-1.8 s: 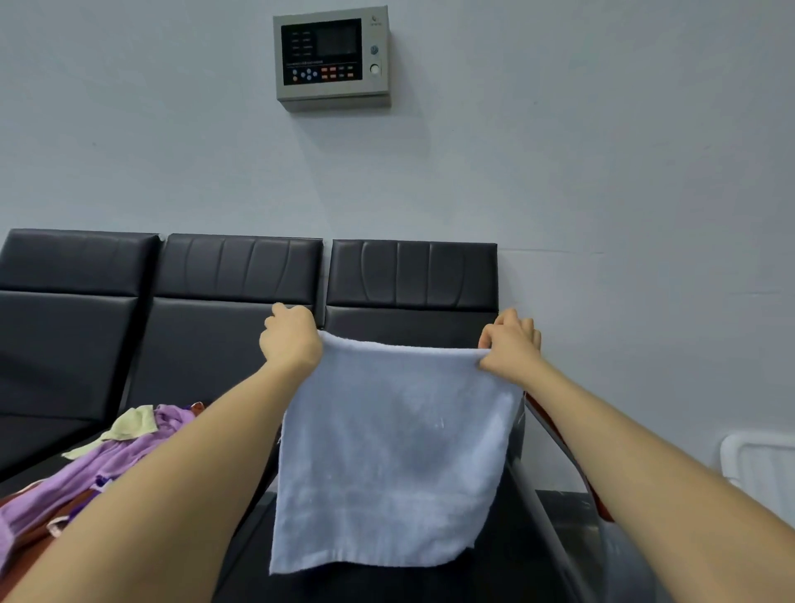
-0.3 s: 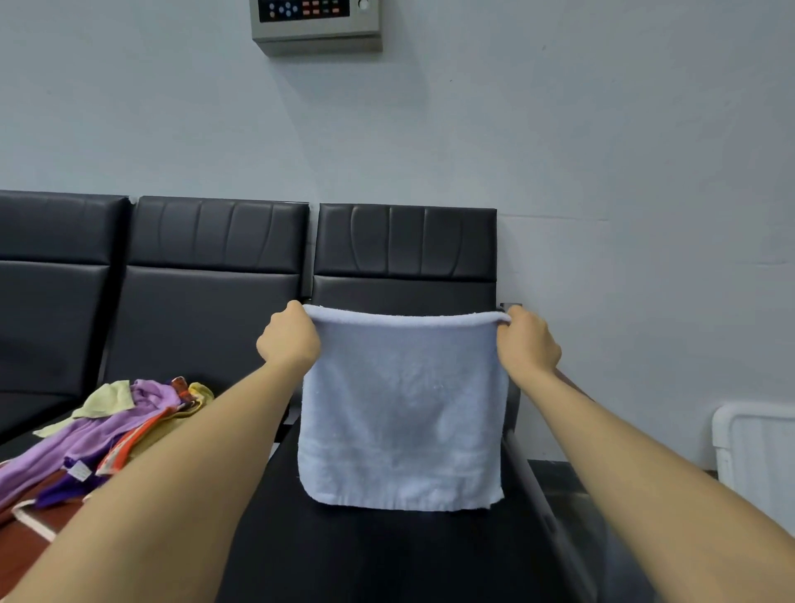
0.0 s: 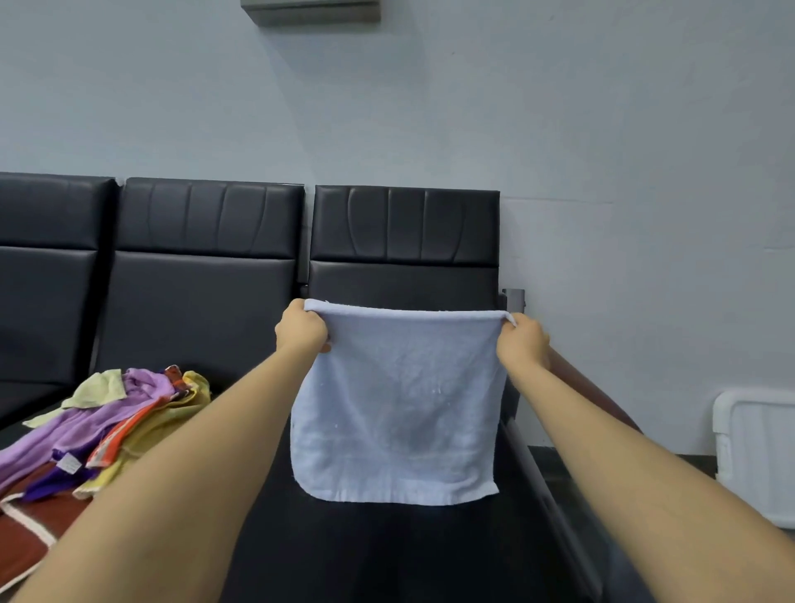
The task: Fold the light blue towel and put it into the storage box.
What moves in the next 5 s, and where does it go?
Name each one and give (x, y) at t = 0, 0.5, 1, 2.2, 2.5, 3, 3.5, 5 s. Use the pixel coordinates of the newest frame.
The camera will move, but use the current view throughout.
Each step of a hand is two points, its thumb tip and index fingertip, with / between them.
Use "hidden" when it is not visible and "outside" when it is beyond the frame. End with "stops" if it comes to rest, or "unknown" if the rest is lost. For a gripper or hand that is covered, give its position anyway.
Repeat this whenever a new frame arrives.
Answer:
light blue towel: (397, 404) (396, 356) (394, 437) (382, 483) (370, 486) (374, 508) (381, 529) (401, 510)
left hand: (300, 323)/(322, 311) (307, 301)/(306, 277) (278, 380)/(297, 391) (296, 453)/(269, 449) (289, 470)/(263, 472) (287, 477)/(287, 465) (344, 438)/(345, 422) (363, 482)/(351, 472)
right hand: (521, 324)/(501, 332) (492, 304)/(479, 292) (506, 378)/(493, 382) (415, 436)/(418, 419) (378, 469)/(373, 447) (375, 495)/(376, 470) (364, 485)/(363, 475) (427, 476)/(448, 460)

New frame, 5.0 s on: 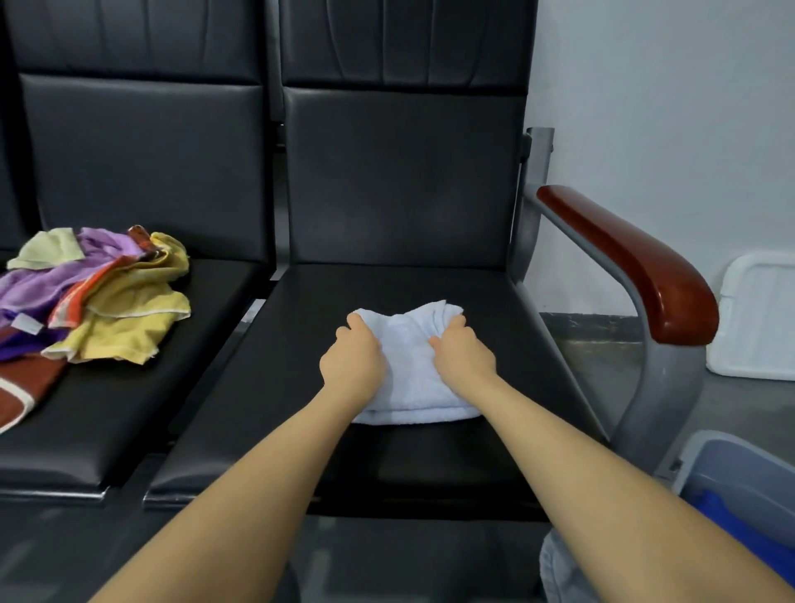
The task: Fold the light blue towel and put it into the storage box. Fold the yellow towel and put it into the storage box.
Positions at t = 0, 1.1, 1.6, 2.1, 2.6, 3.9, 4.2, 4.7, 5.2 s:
light blue towel: (409, 364) outside outside (734, 575) (732, 580) outside hidden hidden hidden
left hand: (366, 338)/(353, 330) outside (774, 500)/(773, 458) (725, 576)/(721, 538) outside/(728, 544) (646, 306)/(636, 313) (395, 271)/(394, 276) (131, 300)/(136, 309) (93, 319)/(86, 295)
right hand: (437, 333)/(458, 318) outside outside (776, 598)/(788, 565) outside/(773, 577) (729, 339)/(707, 330) (470, 281)/(459, 281) (194, 289)/(186, 294) (121, 330)/(133, 303)

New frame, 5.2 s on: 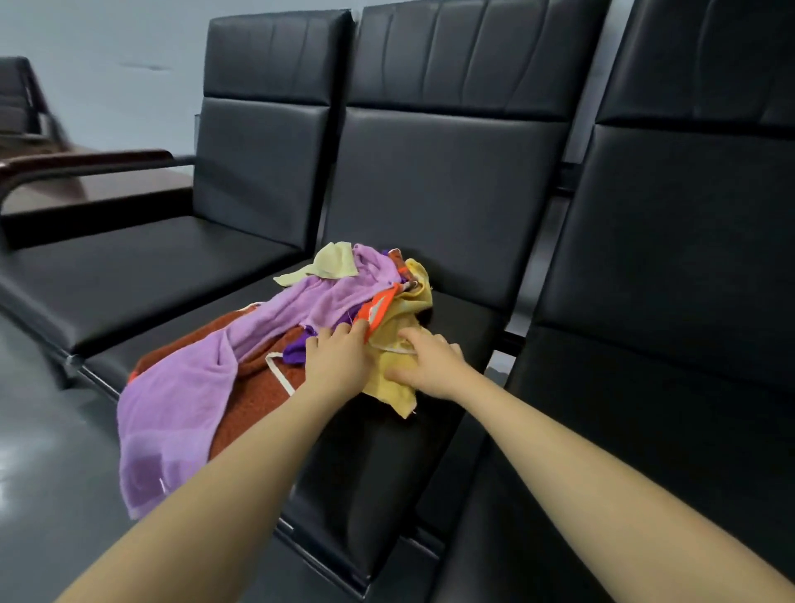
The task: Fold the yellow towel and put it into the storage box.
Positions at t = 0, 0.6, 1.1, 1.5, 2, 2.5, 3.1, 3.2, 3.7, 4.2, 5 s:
yellow patterned towel: (395, 342) (425, 347) (539, 391) (681, 469) (730, 507) (759, 508) outside outside (792, 548) outside (726, 471)
left hand: (364, 346)/(362, 318) (412, 349)/(414, 321) (518, 353)/(517, 360) (665, 403)/(690, 388) (721, 391)/(718, 370) outside/(789, 510) (763, 438)/(750, 445) (743, 401)/(729, 404) (778, 347)/outside (772, 207)/(748, 225) (610, 328)/(600, 357)
right hand: (385, 366)/(395, 336) (445, 343)/(445, 358) (619, 333)/(616, 360) (774, 460)/(756, 404) outside outside outside outside outside/(792, 493) outside outside

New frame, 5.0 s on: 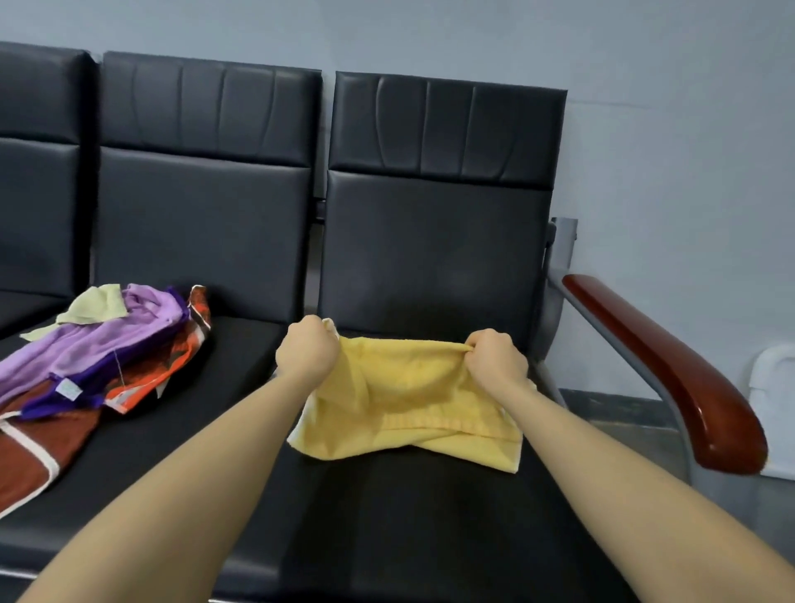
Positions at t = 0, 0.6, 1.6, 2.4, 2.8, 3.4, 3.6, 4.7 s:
yellow patterned towel: (405, 398) (409, 405) (414, 413) (431, 331) (481, 349) (478, 347) (484, 323) (458, 337)
left hand: (319, 320)/(317, 342) (326, 398)/(308, 387) (337, 380)/(334, 399) (301, 146)/(307, 138) (308, 106)/(298, 79) (326, 165)/(343, 136) (308, 155)/(331, 131) (318, 223)/(320, 192)
right hand: (482, 350)/(465, 354) (496, 406)/(502, 387) (504, 395)/(506, 411) (643, 183)/(645, 192) (690, 147)/(691, 167) (687, 193)/(684, 209) (712, 181)/(713, 197) (654, 239)/(641, 228)

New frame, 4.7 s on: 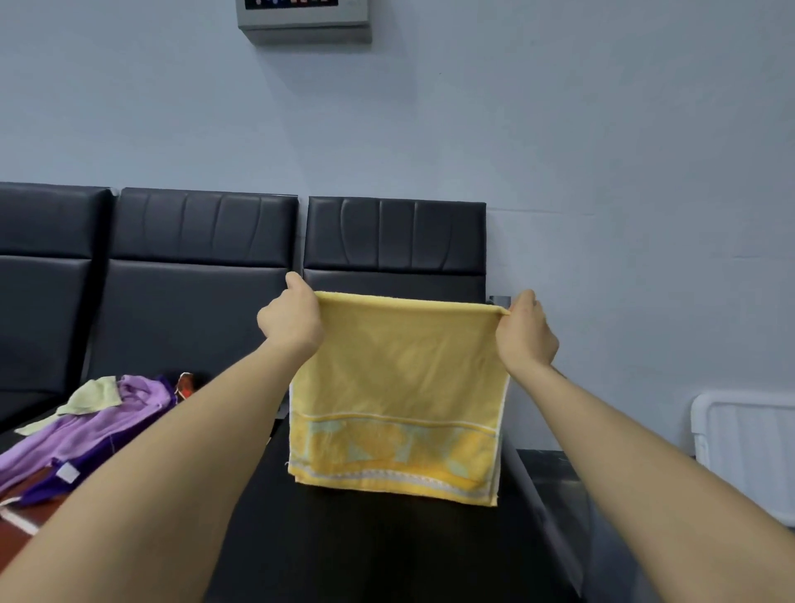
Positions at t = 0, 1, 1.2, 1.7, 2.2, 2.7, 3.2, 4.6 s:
yellow patterned towel: (397, 395) (391, 357) (389, 387) (389, 452) (381, 472) (376, 460) (378, 467) (431, 508)
left hand: (291, 318)/(292, 296) (306, 323)/(315, 305) (296, 359)/(311, 344) (292, 409)/(298, 426) (297, 435)/(299, 446) (304, 408)/(287, 415) (298, 456)/(279, 459) (428, 457)/(435, 466)
right hand: (526, 315)/(520, 308) (481, 327)/(470, 320) (483, 357)/(471, 355) (490, 401)/(477, 410) (458, 433)/(451, 443) (441, 407)/(447, 396) (378, 460)/(376, 443) (475, 462)/(474, 494)

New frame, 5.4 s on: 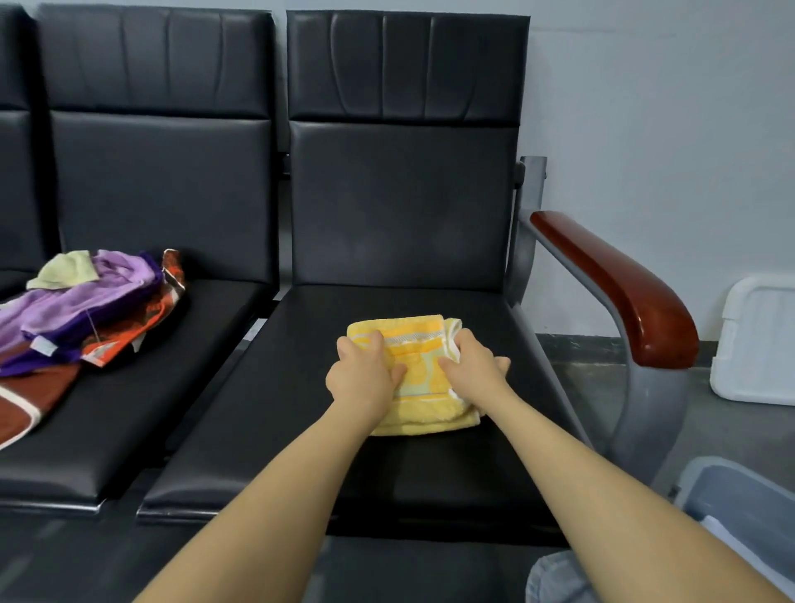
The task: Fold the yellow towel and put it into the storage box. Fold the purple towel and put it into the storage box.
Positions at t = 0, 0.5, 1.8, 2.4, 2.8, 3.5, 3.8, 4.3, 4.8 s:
yellow patterned towel: (416, 375) (406, 381) (667, 321) outside outside outside outside outside outside
left hand: (401, 359)/(370, 332) (372, 361)/(359, 339) (599, 298)/(604, 254) outside outside outside outside outside (791, 349)/(773, 338)
right hand: (446, 354)/(454, 351) (422, 354)/(466, 367) (728, 310)/(754, 302) outside outside outside outside outside outside

